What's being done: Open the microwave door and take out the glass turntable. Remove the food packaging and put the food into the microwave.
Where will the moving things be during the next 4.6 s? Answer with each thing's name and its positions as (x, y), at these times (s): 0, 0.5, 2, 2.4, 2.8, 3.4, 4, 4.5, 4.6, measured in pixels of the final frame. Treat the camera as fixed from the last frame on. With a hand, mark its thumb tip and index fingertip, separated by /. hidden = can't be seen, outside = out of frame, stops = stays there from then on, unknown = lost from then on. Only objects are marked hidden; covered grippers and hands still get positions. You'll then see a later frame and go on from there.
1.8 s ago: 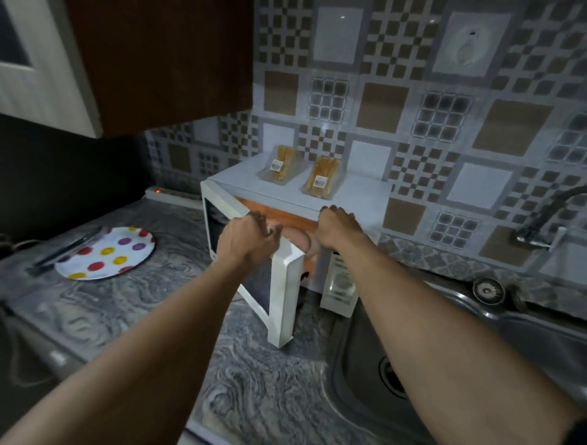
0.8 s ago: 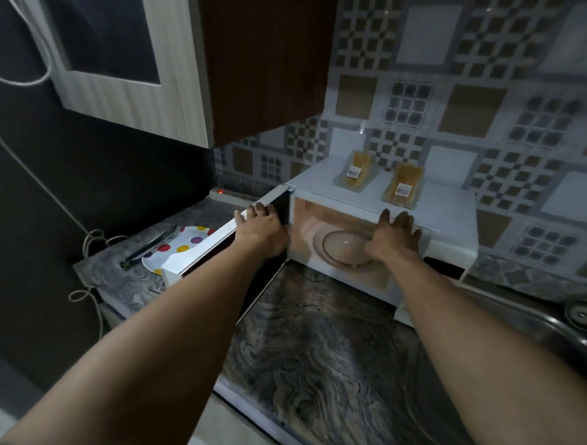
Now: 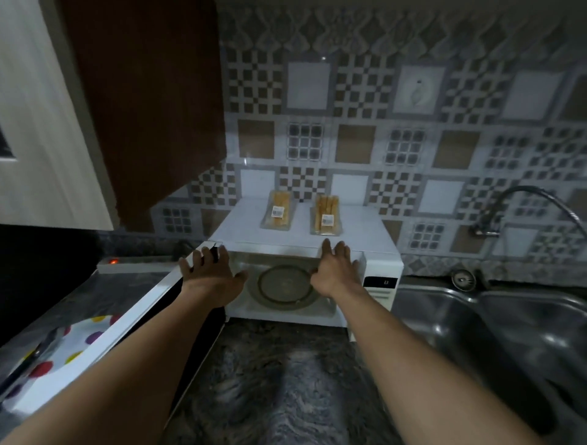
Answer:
white microwave door with dark window: (128, 339) (149, 347) stops
clear plastic sandwich container: (327, 215) (327, 215) (329, 247) (322, 299) (317, 355) (320, 370) (320, 372) stops
clear plastic sandwich container: (279, 210) (279, 210) (266, 240) (246, 300) (254, 348) (250, 361) (248, 359) (242, 363) (242, 363)
triangular sandwich: (327, 213) (327, 213) (330, 247) (322, 306) (316, 361) (318, 374) (319, 376) (321, 384) (321, 384)
triangular sandwich: (280, 208) (280, 208) (265, 239) (248, 300) (253, 347) (250, 361) (249, 358) (243, 362) (243, 362)
left hand: (246, 268)/(222, 241) (288, 217)/(263, 181) (283, 268)/(254, 217) (268, 338)/(238, 278) (268, 381)/(242, 326) (266, 377)/(239, 342) (265, 383)/(240, 337) (284, 411)/(285, 423) (295, 424)/(297, 429)
right hand: (315, 271)/(329, 238) (320, 218)/(345, 194) (304, 274)/(351, 224) (296, 336)/(345, 277) (294, 387)/(338, 335) (301, 394)/(338, 350) (296, 393)/(337, 351) (324, 422)/(322, 422) (327, 421)/(321, 423)

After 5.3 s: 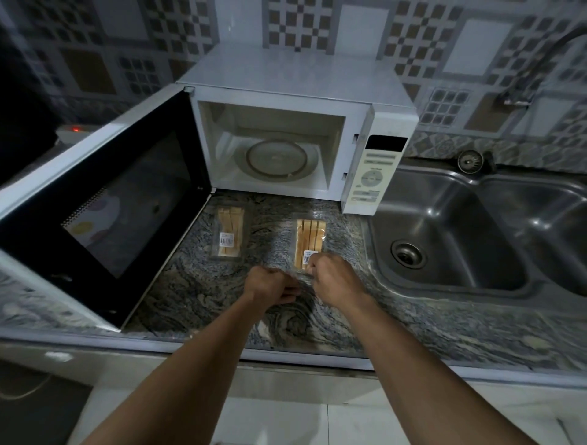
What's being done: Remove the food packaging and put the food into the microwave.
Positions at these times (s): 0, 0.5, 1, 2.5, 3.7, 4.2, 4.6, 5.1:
triangular sandwich: (310, 242) (310, 242) (310, 242) (328, 231) (330, 176) (303, 157) (292, 152) (287, 148)
left hand: (295, 283)/(296, 285) (294, 280)/(295, 284) (293, 229)/(293, 184) (306, 196)/(309, 182) (277, 231)/(281, 223) (293, 212)/(289, 202) (290, 209)/(290, 200) (286, 206)/(287, 194)
right hand: (320, 274)/(312, 271) (321, 259)/(313, 253) (319, 220)/(313, 219) (315, 239)/(336, 241) (320, 186)/(344, 183) (291, 154)/(303, 159) (287, 148)/(287, 139) (278, 144)/(291, 137)

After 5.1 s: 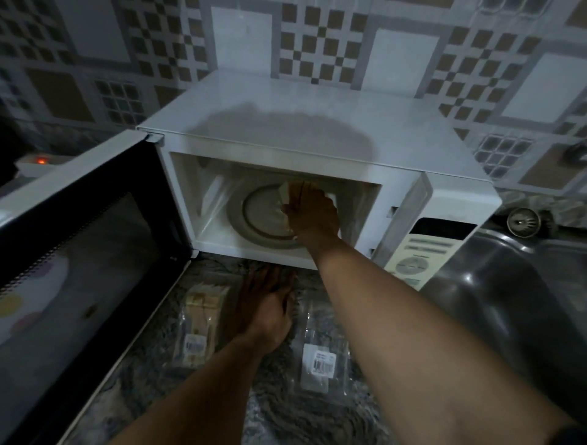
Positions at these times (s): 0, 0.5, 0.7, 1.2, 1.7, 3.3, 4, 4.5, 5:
clear plastic sandwich container: (200, 328) (200, 328) (200, 328) (200, 328) (200, 328) (218, 322) (219, 314) (220, 313) (204, 321)
triangular sandwich: (295, 198) (303, 199) (307, 201) stops
triangular sandwich: (201, 324) (201, 324) (201, 324) (201, 324) (201, 324) (201, 324) (212, 325) (209, 322) (239, 346)
left hand: (290, 290)/(293, 267) (285, 316)/(289, 295) (274, 367)/(286, 337) (205, 435)/(217, 433) (170, 395)/(174, 376) (160, 351)/(153, 328) (183, 270)/(190, 248) (177, 272)/(185, 251) (150, 304)/(164, 267)
right hand: (284, 203)/(302, 192) (300, 239)/(304, 227) (287, 267)/(289, 263) (227, 374)/(224, 352) (212, 403)/(208, 384) (207, 340)/(213, 338) (231, 337)/(231, 326) (212, 335)/(221, 331) (229, 349)/(242, 378)

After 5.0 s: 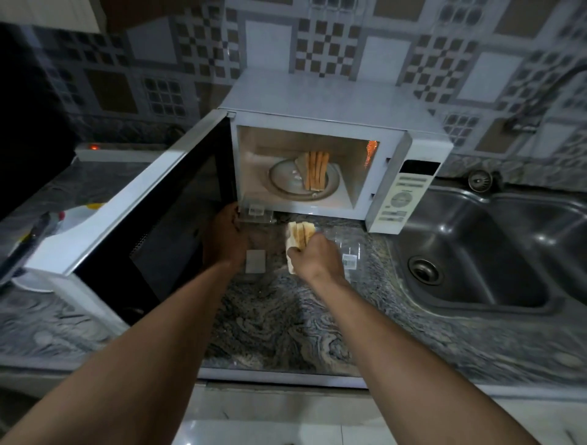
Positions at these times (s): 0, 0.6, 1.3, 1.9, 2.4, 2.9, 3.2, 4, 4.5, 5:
triangular sandwich: (300, 240) (326, 210) (302, 168) (293, 168) (294, 163) (293, 169) stops
left hand: (233, 225)/(237, 203) (295, 250)/(303, 237) (304, 246)/(303, 224) (307, 247)/(310, 228) (303, 242)/(302, 221) (302, 274)/(304, 257) (290, 300)/(298, 293) (243, 271)/(241, 277) (252, 258)/(253, 263) (326, 259)/(319, 279)
right hand: (291, 246)/(304, 258) (318, 218)/(331, 226) (298, 174)/(303, 180) (286, 168)/(291, 164) (298, 170)/(300, 158) (276, 198)/(290, 206) (256, 243)/(279, 230) (275, 273)/(277, 269) (288, 253)/(292, 244) (356, 257)/(370, 231)

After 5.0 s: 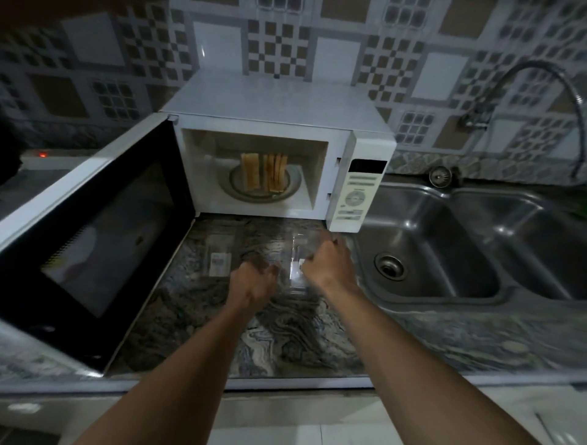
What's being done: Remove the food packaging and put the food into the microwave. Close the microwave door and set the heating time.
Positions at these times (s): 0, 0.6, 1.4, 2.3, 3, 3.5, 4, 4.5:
clear plastic sandwich container: (301, 261) (300, 265) (301, 264) (303, 265) (308, 250) (304, 253) (303, 233) (313, 136)
clear plastic sandwich container: (219, 256) (219, 256) (219, 256) (219, 256) (220, 251) (223, 252) (230, 225) (217, 129)
left hand: (278, 261)/(272, 281) (284, 292)/(287, 293) (283, 286)/(287, 288) (285, 283)/(290, 290) (253, 261)/(230, 243) (243, 269)/(211, 228) (248, 247)/(203, 200) (239, 157)/(175, 83)
right hand: (307, 257)/(322, 231) (307, 286)/(310, 286) (309, 286)/(316, 289) (316, 291)/(315, 291) (291, 255)/(327, 230) (280, 276)/(320, 231) (278, 257)/(329, 201) (285, 172)/(353, 96)

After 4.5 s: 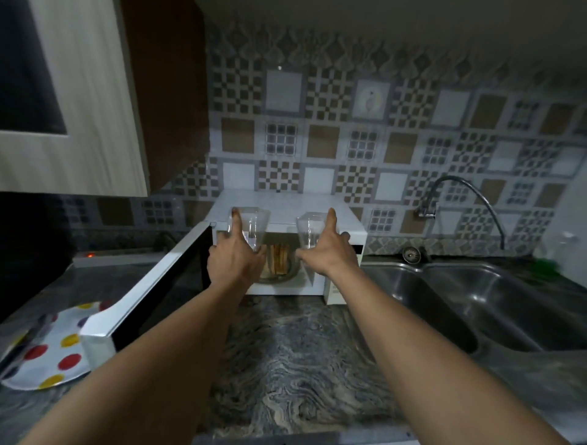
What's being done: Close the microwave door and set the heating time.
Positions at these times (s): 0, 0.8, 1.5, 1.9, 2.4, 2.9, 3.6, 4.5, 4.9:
white microwave door with dark window: (165, 294) (165, 294) (165, 294) (165, 294) (163, 318) (149, 323) (220, 315) (272, 259) (271, 258)
clear plastic sandwich container: (312, 229) (300, 199) (300, 194) stops
clear plastic sandwich container: (249, 228) (263, 196) stops
left hand: (268, 244)/(233, 206) (275, 202)/(253, 175) (270, 196)/(251, 175) (245, 201)/(234, 186) (178, 242)/(180, 248) (168, 251)/(182, 248) (229, 249)/(229, 256) (284, 230)/(267, 213) (286, 225)/(275, 213)
right hand: (297, 251)/(333, 207) (290, 203)/(314, 178) (293, 194)/(313, 172) (284, 194)/(303, 173) (215, 252)/(240, 234) (128, 289)/(161, 276) (244, 289)/(248, 281) (322, 236)/(320, 211) (322, 232)/(321, 216)

